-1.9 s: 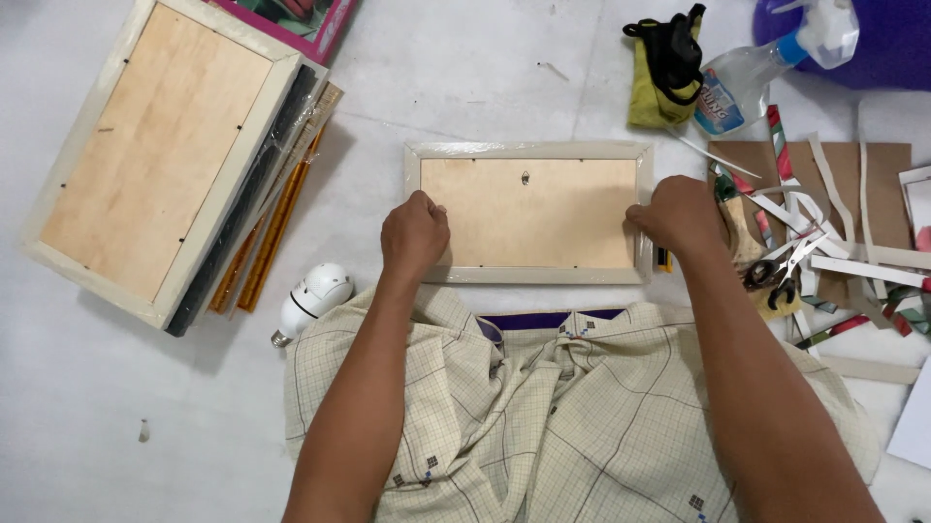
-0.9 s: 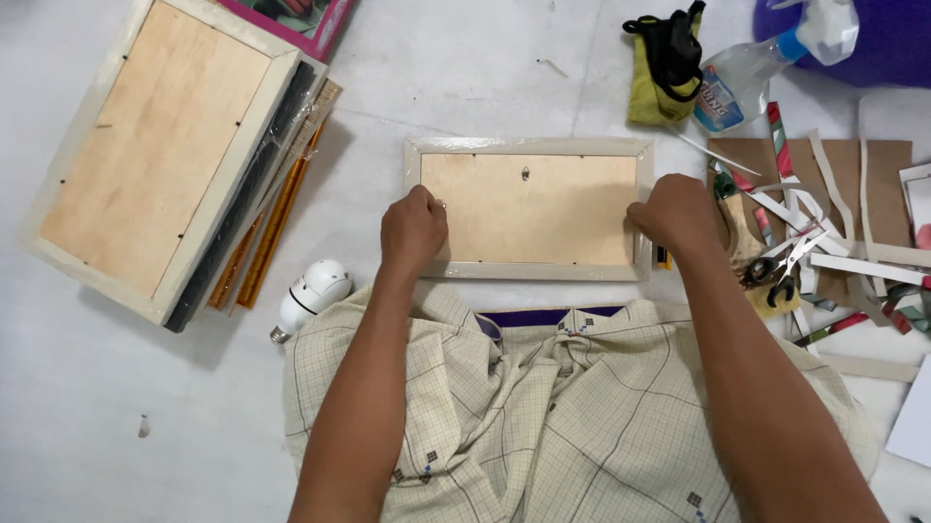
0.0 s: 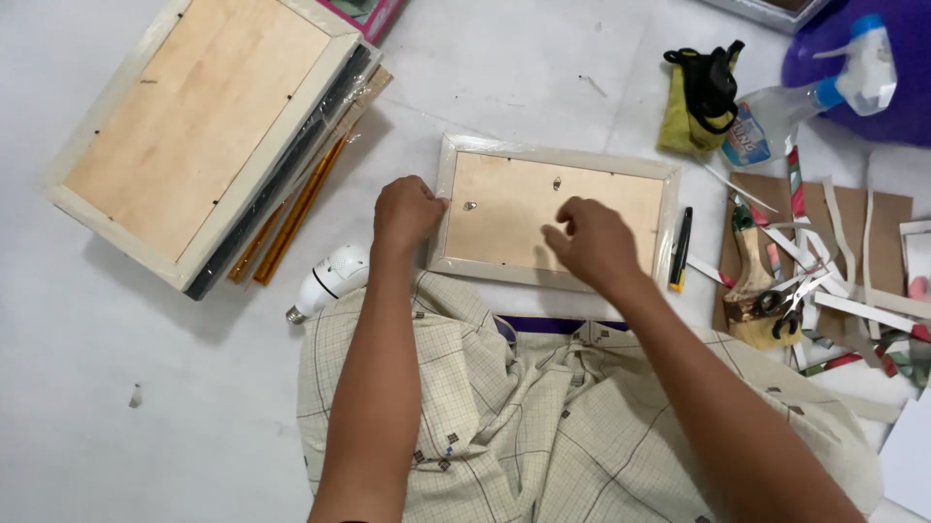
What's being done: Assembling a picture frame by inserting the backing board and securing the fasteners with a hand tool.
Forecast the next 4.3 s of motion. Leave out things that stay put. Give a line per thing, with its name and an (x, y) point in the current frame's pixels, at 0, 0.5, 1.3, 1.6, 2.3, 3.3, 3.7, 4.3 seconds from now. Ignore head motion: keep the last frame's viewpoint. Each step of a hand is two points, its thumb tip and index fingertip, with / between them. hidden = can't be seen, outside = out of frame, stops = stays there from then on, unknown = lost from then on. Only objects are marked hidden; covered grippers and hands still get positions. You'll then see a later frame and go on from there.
left hand: (438, 206)/(429, 207) (455, 201)/(440, 201) (453, 201)/(453, 196) (455, 202)/(453, 196) (553, 275)/(542, 182) (555, 289)/(539, 177) stops
right hand: (550, 233)/(566, 227) (473, 219)/(488, 218) (491, 210)/(500, 219) (485, 209)/(497, 215) (617, 199)/(612, 178) (597, 186)/(586, 185) stops

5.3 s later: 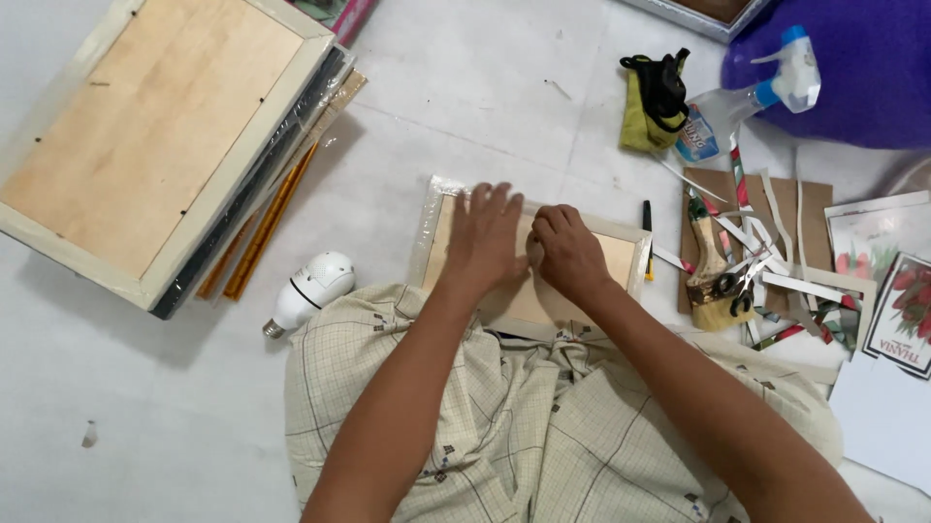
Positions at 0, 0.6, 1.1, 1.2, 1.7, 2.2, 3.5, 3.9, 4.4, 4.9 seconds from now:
plywood backing board: (528, 264) (533, 268) (534, 268) (535, 267) (535, 266) (527, 269) (532, 271) (545, 274) (536, 272) (520, 267)
left hand: (526, 258)/(514, 195) (518, 326)/(544, 208) (521, 326)/(552, 204) (523, 324)/(552, 204) (539, 259)/(540, 210) (533, 234)/(525, 232) (528, 242)/(527, 228) (537, 247)/(530, 221) (481, 259)/(450, 235) (439, 231)/(403, 230)
right hand: (552, 242)/(539, 235) (542, 242)/(539, 220) (541, 239)/(542, 218) (544, 238)/(544, 224) (736, 256)/(732, 245) (639, 247)/(635, 230) (565, 245)/(569, 210) (586, 310)/(588, 282) (576, 293)/(585, 267) (618, 251)/(650, 228)

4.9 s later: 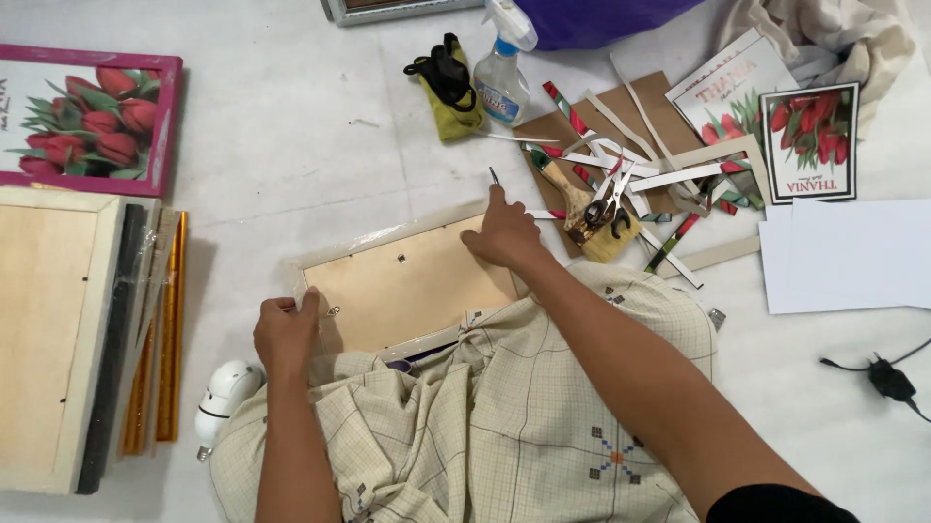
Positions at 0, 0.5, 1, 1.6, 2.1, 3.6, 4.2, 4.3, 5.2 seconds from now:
cream picture frame: (412, 285) (408, 284) (412, 278) (409, 286) (400, 291) (397, 278) (403, 296) (403, 296) (391, 301)
plywood backing board: (412, 285) (408, 284) (412, 278) (409, 284) (405, 289) (397, 278) (407, 296) (407, 296) (398, 301)
black-handled scissors: (612, 199) (612, 199) (612, 199) (617, 225) (608, 215) (476, 204) (429, 225) (427, 223) (425, 216)
black and yellow pen-like cutter: (502, 196) (517, 196) (538, 199) stops
left hand: (313, 296)/(290, 308) (313, 294)/(290, 300) (310, 292)/(295, 296) (320, 293)/(291, 293) (414, 357)/(393, 270) (307, 263)/(281, 238) (399, 272)/(391, 268) (398, 269)/(390, 267) (388, 269)/(383, 270)
right hand: (470, 232)/(496, 194) (507, 222)/(514, 213) (599, 192)/(627, 185) (599, 231)/(627, 219) (600, 223)/(626, 222) (471, 194)/(476, 194) (425, 233)/(420, 229) (424, 233)/(417, 231) (418, 231)/(410, 239)

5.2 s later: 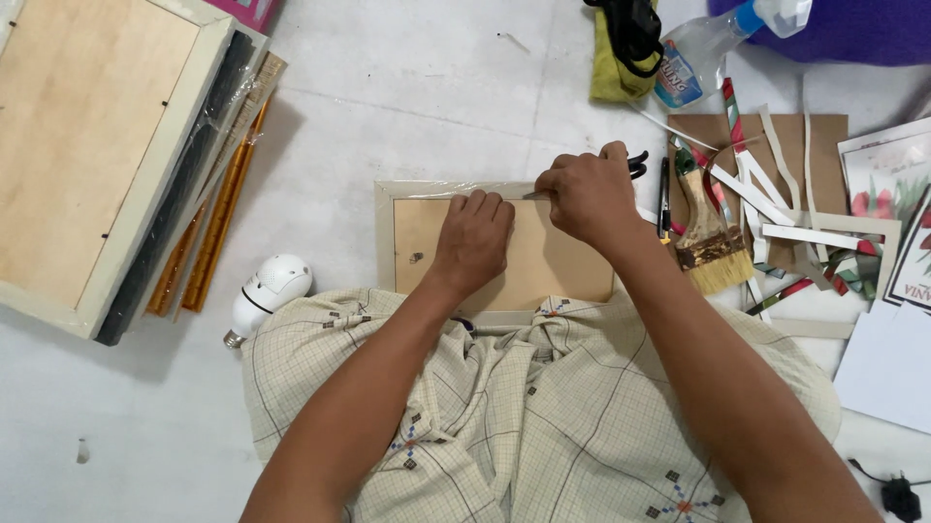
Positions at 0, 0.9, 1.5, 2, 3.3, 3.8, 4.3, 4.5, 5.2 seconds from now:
black-handled scissors: (589, 179) (594, 178) (585, 177) (583, 174) (571, 158) (570, 156) (571, 138) stops
left hand: (511, 217)/(506, 216) (513, 218)/(508, 218) (511, 219)/(507, 218) (512, 220)/(507, 220) (513, 220)/(508, 217) (503, 219)/(511, 217) (510, 222)/(514, 218) (510, 223)/(515, 217) (515, 237)/(520, 216)
right hand: (559, 188)/(543, 191) (561, 187)/(544, 191) (549, 187)/(539, 197) (552, 192)/(536, 199) (551, 188)/(531, 194) (553, 184)/(534, 185) (538, 237)/(524, 209) (540, 237)/(527, 214) (526, 243)/(532, 222)

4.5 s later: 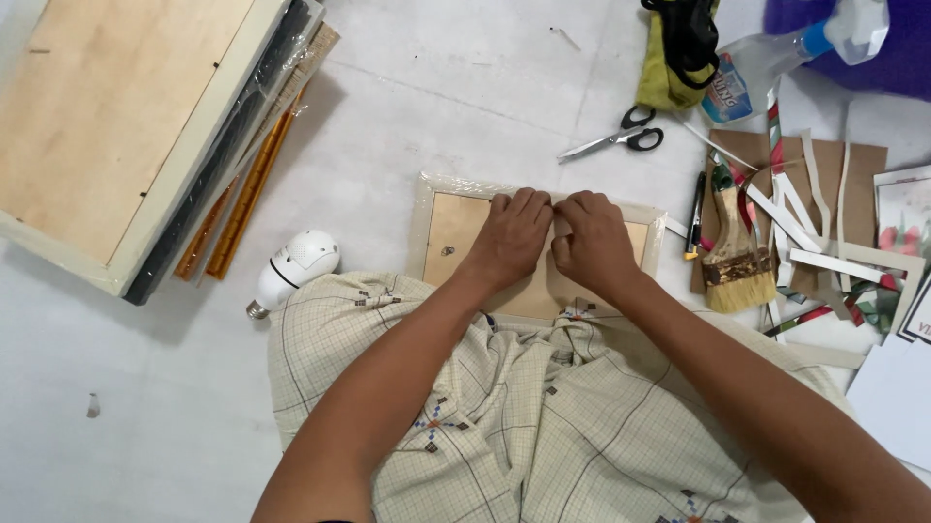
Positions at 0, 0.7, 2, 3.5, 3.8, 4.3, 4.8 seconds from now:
cream picture frame: (534, 256) (538, 259) (541, 262) (543, 265) (544, 265) (547, 258) (539, 223)
plywood backing board: (538, 260) (541, 265) (535, 264) (540, 267) (541, 265) (544, 258) (539, 224)
left hand: (541, 219)/(547, 214) (543, 234)/(551, 213) (467, 183)/(464, 172) (471, 178)/(468, 178) (471, 179)/(469, 179) (453, 155)/(441, 166) (459, 165)/(444, 170)
right hand: (568, 236)/(556, 211) (553, 242)/(561, 220) (536, 239)/(555, 211) (515, 234)/(537, 212) (517, 235)/(538, 215) (529, 221)/(542, 215) (581, 157)/(596, 128)

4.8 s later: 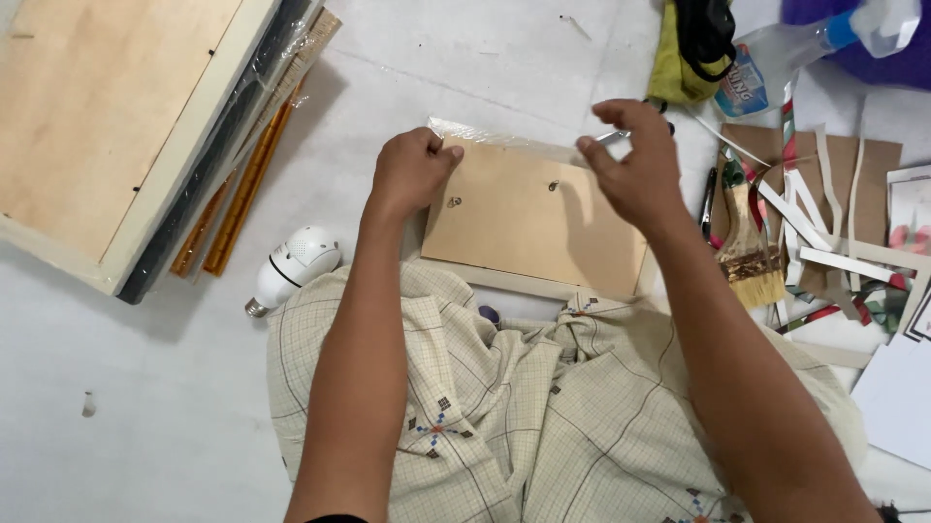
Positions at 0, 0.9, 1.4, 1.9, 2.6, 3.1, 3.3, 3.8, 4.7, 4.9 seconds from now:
left hand: (458, 156)/(443, 160) (455, 162)/(441, 168) (449, 169)/(430, 172) (447, 174)/(425, 170) (448, 166)/(429, 170) (451, 167)/(431, 167) (449, 165)/(430, 165) (449, 170)/(432, 174) (453, 167)/(428, 164) (452, 153)/(431, 155)
right hand: (581, 149)/(596, 120) (639, 249)/(659, 277) (631, 244)/(659, 260) (637, 244)/(655, 259) (631, 242)/(652, 258) (631, 241)/(655, 256) (633, 241)/(654, 258) (633, 241)/(654, 260) (620, 269)/(645, 258) (555, 304)/(573, 280)

